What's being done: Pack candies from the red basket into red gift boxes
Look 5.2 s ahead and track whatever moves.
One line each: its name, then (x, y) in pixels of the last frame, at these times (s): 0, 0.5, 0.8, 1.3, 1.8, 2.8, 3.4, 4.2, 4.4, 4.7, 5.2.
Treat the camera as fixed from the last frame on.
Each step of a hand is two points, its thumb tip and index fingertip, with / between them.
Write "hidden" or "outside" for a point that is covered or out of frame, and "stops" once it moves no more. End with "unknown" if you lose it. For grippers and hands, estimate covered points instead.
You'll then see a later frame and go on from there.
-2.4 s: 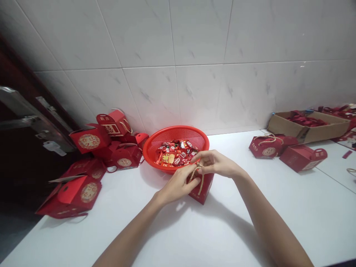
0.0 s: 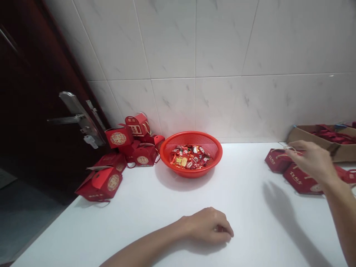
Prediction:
red gift box with red cord handles and white interior: (102, 185) (102, 185) (103, 184) (167, 200) (194, 199) (197, 203) (192, 203) (199, 194) stops
left hand: (228, 239)/(234, 244) (119, 162)/(117, 159) (93, 176)/(83, 179) (153, 175)/(155, 176) (182, 180)/(193, 182) (193, 184)/(186, 188) (174, 216)/(183, 183) (176, 197)/(183, 177) (178, 160)/(179, 159) (189, 168)/(194, 158) (186, 155)/(187, 156)
right hand: (285, 151)/(283, 149) (190, 244)/(185, 249) (187, 251)/(182, 254) (194, 210)/(190, 194) (200, 190)/(194, 184) (207, 220)/(197, 179) (208, 219)/(196, 176) (221, 173)/(213, 165) (214, 149)/(211, 150) (196, 145)/(194, 146) (196, 151)/(194, 149)

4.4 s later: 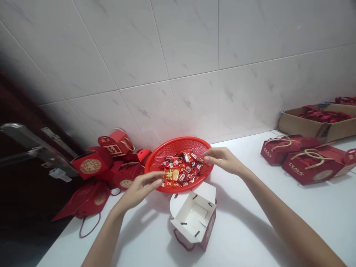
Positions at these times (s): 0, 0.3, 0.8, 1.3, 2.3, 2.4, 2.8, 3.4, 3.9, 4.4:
left hand: (164, 182)/(168, 176) (183, 184)/(186, 169) (177, 167)/(179, 169) (179, 169)/(181, 166) (178, 159)/(175, 165) (177, 157)/(173, 167) (181, 189)/(182, 184) (177, 167)/(183, 168) (189, 186)/(196, 174) (181, 163)/(187, 157)
right hand: (204, 159)/(201, 160) (185, 156)/(182, 157) (187, 161)/(185, 159) (189, 156)/(191, 157) (189, 146)/(193, 149) (189, 146)/(193, 149) (193, 150)/(192, 147) stops

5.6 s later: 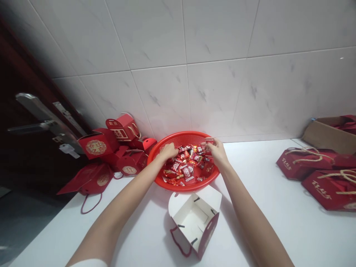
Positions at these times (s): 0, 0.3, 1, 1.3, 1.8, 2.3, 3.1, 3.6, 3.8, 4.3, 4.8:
left hand: (177, 151)/(176, 149) (185, 162)/(191, 159) (177, 159)/(184, 157) (179, 155)/(184, 159) (180, 161)/(190, 155) (186, 151)/(188, 153) (180, 163)/(180, 163) (184, 169)/(184, 164) (186, 162)/(182, 161) (178, 150)/(178, 148) (180, 154)/(178, 153)

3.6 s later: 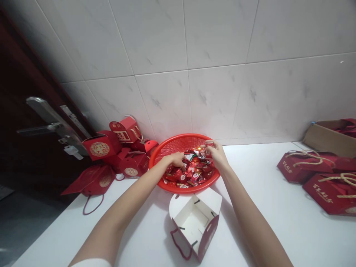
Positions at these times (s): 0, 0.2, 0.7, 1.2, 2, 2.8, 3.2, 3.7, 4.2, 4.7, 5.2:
left hand: (185, 171)/(185, 166) (187, 165)/(183, 163) (179, 153)/(179, 150) (181, 156)/(179, 156) (173, 149)/(176, 152) (184, 179)/(187, 172) (187, 161)/(193, 157) (182, 162)/(188, 160) (189, 182)/(195, 165) (190, 177)/(192, 173) (186, 176)/(192, 170)

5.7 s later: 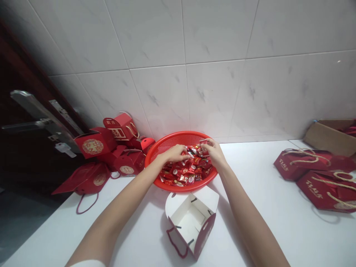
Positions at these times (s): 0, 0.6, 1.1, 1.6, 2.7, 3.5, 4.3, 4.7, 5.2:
left hand: (190, 157)/(185, 160) (183, 153)/(185, 153) (171, 178)/(174, 167) (177, 179)/(184, 166) (188, 150)/(178, 159) (184, 157)/(181, 160) (180, 156)/(186, 156) (186, 156)/(189, 151) (178, 154)/(186, 152)

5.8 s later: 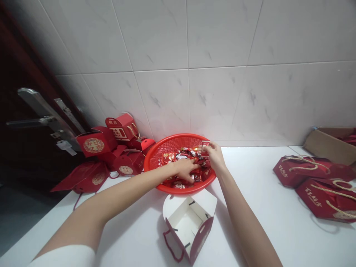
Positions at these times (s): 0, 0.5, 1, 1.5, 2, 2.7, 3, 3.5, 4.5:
left hand: (192, 181)/(199, 168) (188, 164)/(195, 160) (188, 158)/(196, 156) (187, 155)/(195, 152) (185, 157)/(191, 158) (191, 165)/(194, 163) (190, 167)/(193, 166) (190, 154)/(189, 159) (191, 172)/(196, 167)

